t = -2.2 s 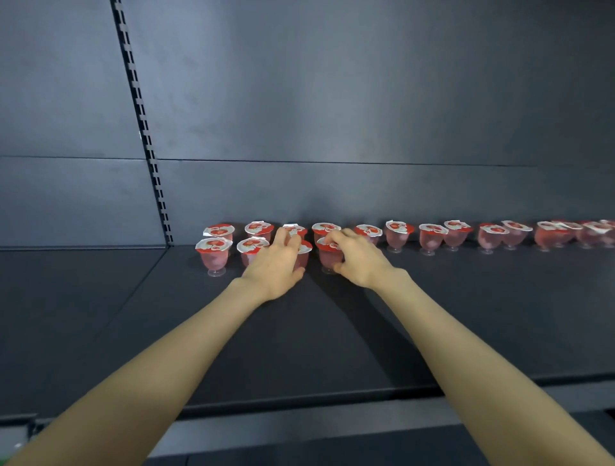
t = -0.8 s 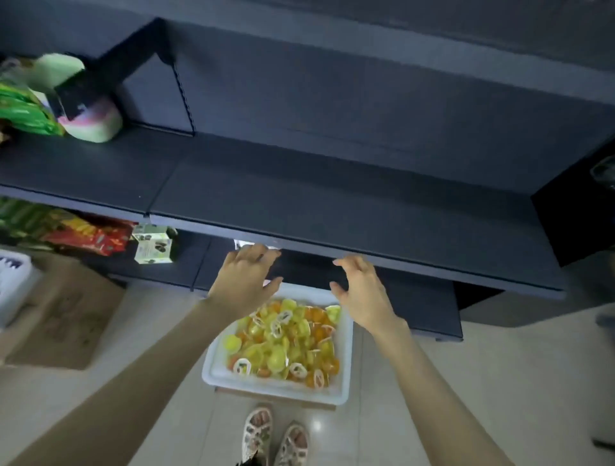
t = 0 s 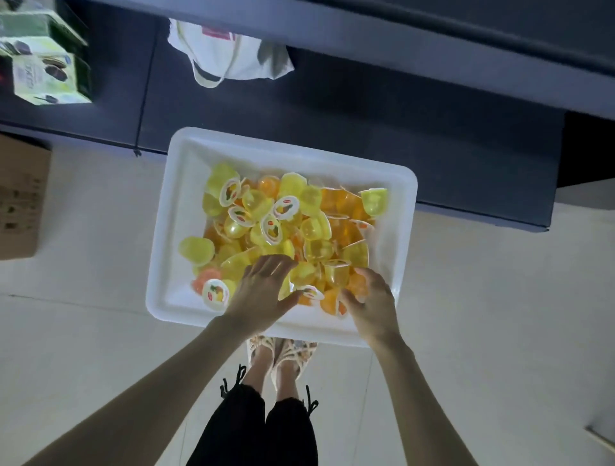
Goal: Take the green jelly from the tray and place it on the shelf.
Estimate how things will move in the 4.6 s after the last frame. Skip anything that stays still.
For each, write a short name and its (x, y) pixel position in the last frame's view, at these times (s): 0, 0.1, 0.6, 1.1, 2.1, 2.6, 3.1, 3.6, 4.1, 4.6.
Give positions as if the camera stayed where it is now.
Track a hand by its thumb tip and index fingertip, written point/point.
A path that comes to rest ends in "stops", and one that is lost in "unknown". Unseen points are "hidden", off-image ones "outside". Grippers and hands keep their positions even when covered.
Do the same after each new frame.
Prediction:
pink jelly cup: (205, 280) (205, 280) (205, 280) (205, 280) (241, 293) (202, 448) hidden hidden hidden hidden
green jelly cup: hidden hidden hidden (333, 278) (332, 295) (555, 453) hidden hidden hidden hidden
left hand: (303, 290)/(294, 268) (309, 290)/(299, 266) (301, 292)/(298, 264) (239, 275)/(207, 269) (242, 277)/(233, 291) outside/(238, 447) unknown
right hand: (342, 286)/(355, 264) (335, 281)/(351, 260) (328, 271)/(339, 253) (323, 276)/(332, 261) (320, 287)/(334, 273) (434, 365)/(465, 267) unknown

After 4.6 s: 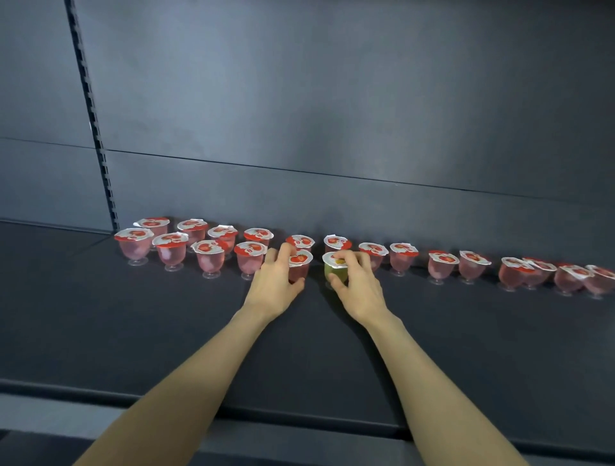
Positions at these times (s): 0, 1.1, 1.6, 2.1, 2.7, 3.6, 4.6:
green jelly cup: hidden hidden hidden hidden outside outside (420, 348)
green jelly cup: hidden hidden hidden hidden outside outside (490, 344)
left hand: (303, 277)/(294, 251) outside/(248, 454) outside outside outside outside (431, 345)/(405, 312)
right hand: (332, 273)/(335, 254) outside/(368, 415) outside outside outside outside (472, 349)/(484, 311)

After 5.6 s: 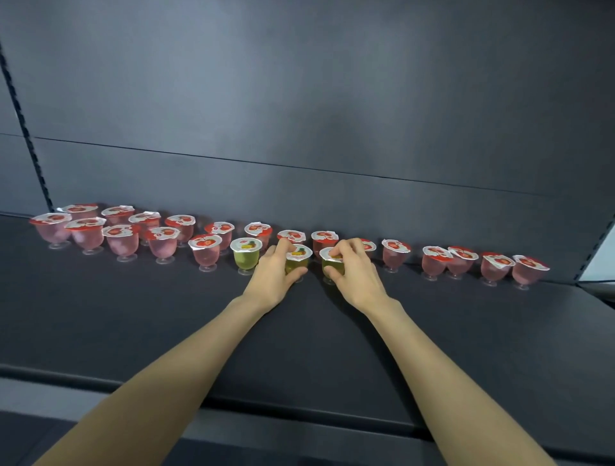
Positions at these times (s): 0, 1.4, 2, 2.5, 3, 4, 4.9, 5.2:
green jelly cup: hidden hidden hidden outside outside outside (412, 338) (391, 284)
green jelly cup: hidden hidden hidden outside outside outside (490, 340) (442, 293)
left hand: (305, 269)/(294, 252) outside outside outside outside outside (429, 366)/(410, 326) (401, 304)/(386, 273)
right hand: (328, 265)/(332, 254) outside outside outside outside outside (473, 352)/(490, 316) (434, 303)/(438, 278)

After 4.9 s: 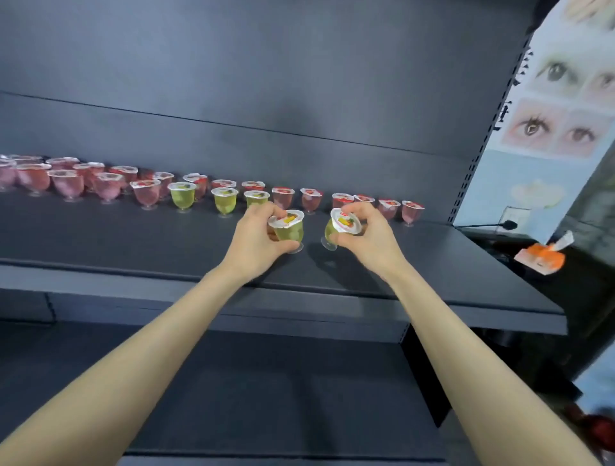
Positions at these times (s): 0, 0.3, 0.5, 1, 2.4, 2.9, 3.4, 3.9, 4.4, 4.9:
green jelly cup: (288, 228) (294, 209) (295, 208) (297, 206) (292, 206) stops
green jelly cup: (340, 228) (332, 215) (326, 210) (322, 208) stops
left hand: (299, 245)/(288, 220) (300, 222)/(291, 201) (298, 219)/(291, 196) (297, 216)/(294, 197) (128, 341)/(128, 294) outside/(22, 458) outside outside outside outside
right hand: (329, 236)/(340, 211) (325, 222)/(329, 204) (321, 215)/(323, 200) (318, 210)/(318, 199) (207, 328)/(210, 291) outside/(103, 430) outside outside outside outside

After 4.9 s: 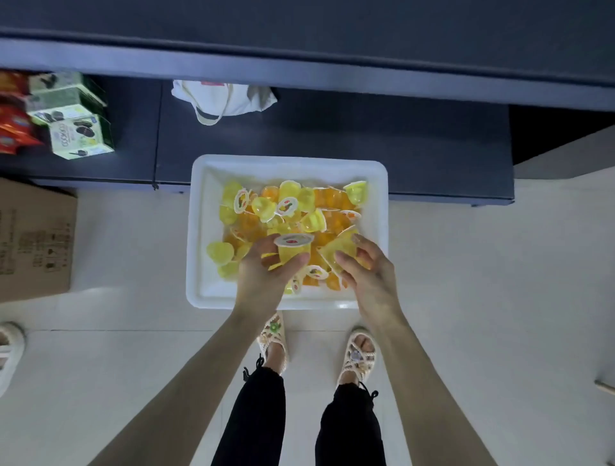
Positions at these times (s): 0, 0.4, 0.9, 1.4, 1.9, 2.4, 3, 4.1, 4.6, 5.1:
green jelly cup: (293, 250) outside hidden hidden hidden hidden hidden hidden hidden hidden
green jelly cup: (340, 250) outside hidden hidden hidden hidden hidden hidden hidden hidden
left hand: (305, 254)/(289, 234) outside unknown
right hand: (332, 254)/(345, 236) outside unknown

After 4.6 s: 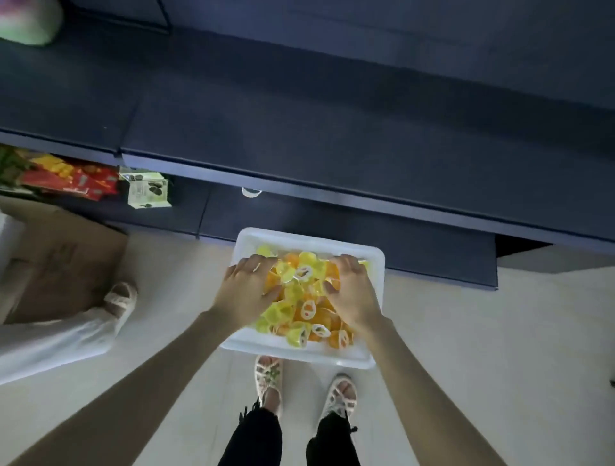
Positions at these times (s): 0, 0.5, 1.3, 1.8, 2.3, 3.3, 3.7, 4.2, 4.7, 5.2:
green jelly cup: hidden (272, 308) (275, 307) (328, 323) outside hidden hidden outside outside hidden
green jelly cup: hidden (320, 284) (323, 296) (377, 326) outside hidden hidden outside outside hidden
left hand: (280, 281)/(273, 256) (279, 308)/(266, 295) (284, 306)/(273, 302) (337, 323)/(329, 312) outside unknown
right hand: (324, 277)/(330, 254) (308, 291)/(327, 275) (306, 296)/(327, 287) (361, 327)/(382, 319) outside unknown

